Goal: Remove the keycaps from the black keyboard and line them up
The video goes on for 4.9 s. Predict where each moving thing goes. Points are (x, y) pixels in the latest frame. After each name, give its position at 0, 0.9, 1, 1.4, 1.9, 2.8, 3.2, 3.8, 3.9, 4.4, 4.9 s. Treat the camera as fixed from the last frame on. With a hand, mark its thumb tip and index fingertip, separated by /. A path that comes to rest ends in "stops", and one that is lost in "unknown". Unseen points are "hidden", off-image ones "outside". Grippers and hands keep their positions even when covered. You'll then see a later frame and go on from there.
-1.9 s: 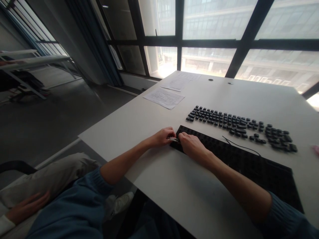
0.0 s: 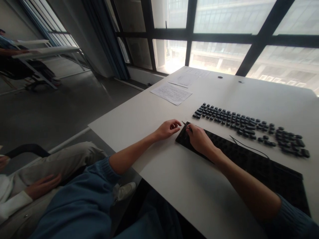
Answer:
wire keycap puller: (188, 127) (212, 129) (212, 129) (211, 129) (212, 127) (213, 127) (215, 128) (233, 136) (232, 136) (228, 135) (232, 136)
small black keycap: hidden hidden hidden (190, 135) (204, 115) (203, 115) (205, 116) stops
black spacebar keycap: hidden hidden hidden hidden hidden hidden hidden hidden hidden (217, 153) (213, 139)
left hand: (180, 130)/(182, 128) (192, 146)/(194, 144) (192, 145)/(194, 143) (192, 136)/(194, 133) (206, 118)/(207, 117) (204, 119)/(205, 117) (206, 115)/(208, 113) (212, 160)/(216, 155) (212, 158)/(216, 154) (212, 155)/(214, 153) (208, 142)/(208, 140)
right hand: (188, 130)/(187, 132) (211, 126)/(201, 132) (210, 126)/(201, 132) (210, 126)/(201, 132) (210, 126)/(202, 132) (211, 126)/(203, 132) (214, 125)/(205, 131) (242, 125)/(227, 131) (238, 127)/(223, 134) (229, 129)/(218, 136) (238, 127)/(223, 134)

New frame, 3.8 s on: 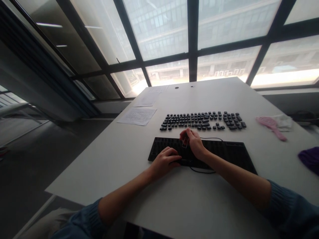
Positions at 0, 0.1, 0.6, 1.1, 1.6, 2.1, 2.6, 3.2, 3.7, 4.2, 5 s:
wire keycap puller: (186, 138) (186, 138) (184, 138) (186, 138) (186, 139) (189, 138) (187, 143) (193, 139) (206, 137) (206, 138) (201, 137)
black spacebar keycap: hidden hidden (178, 159) (169, 148) (164, 144) (169, 125) (182, 128) stops
small black keycap: hidden hidden hidden hidden hidden hidden hidden hidden hidden (190, 161) (195, 126)
left hand: (181, 165)/(183, 159) (181, 164)/(183, 158) (180, 161)/(182, 158) (171, 152)/(171, 150) (165, 147)/(165, 143) (173, 128)/(173, 125) (183, 128)/(185, 127) (183, 127)/(185, 125) (193, 165)/(194, 159) (193, 163)/(194, 160) (194, 127)/(194, 125)
right hand: (187, 127)/(182, 135) (185, 129)/(180, 139) (181, 133)/(178, 142) (186, 129)/(181, 139) (185, 130)/(181, 138) (189, 129)/(183, 138) (183, 143)/(179, 151) (192, 132)/(185, 142) (208, 129)/(200, 138) (206, 129)/(199, 138) (200, 136)/(195, 144)

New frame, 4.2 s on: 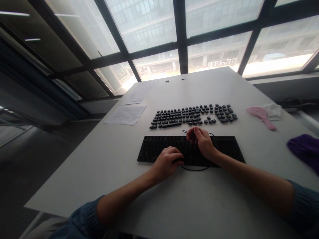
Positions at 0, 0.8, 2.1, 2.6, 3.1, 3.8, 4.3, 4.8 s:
wire keycap puller: (195, 136) (191, 136) (190, 135) (181, 164) (180, 165) (179, 167) (180, 165) (184, 170)
small black keycap: (180, 160) (185, 123) stops
left hand: (184, 162)/(185, 159) (185, 124)/(185, 122) (170, 124)/(170, 123) (153, 158)/(154, 154) (154, 161)/(155, 159) (154, 161)/(156, 159) (155, 165)/(153, 161) (154, 166)/(154, 162)
right hand: (195, 126)/(189, 135) (188, 134)/(184, 143) (186, 136)/(183, 143) (180, 163)/(178, 163) (177, 161)/(181, 164) (176, 160)/(180, 165) (177, 161)/(179, 162) (177, 166)/(182, 168)

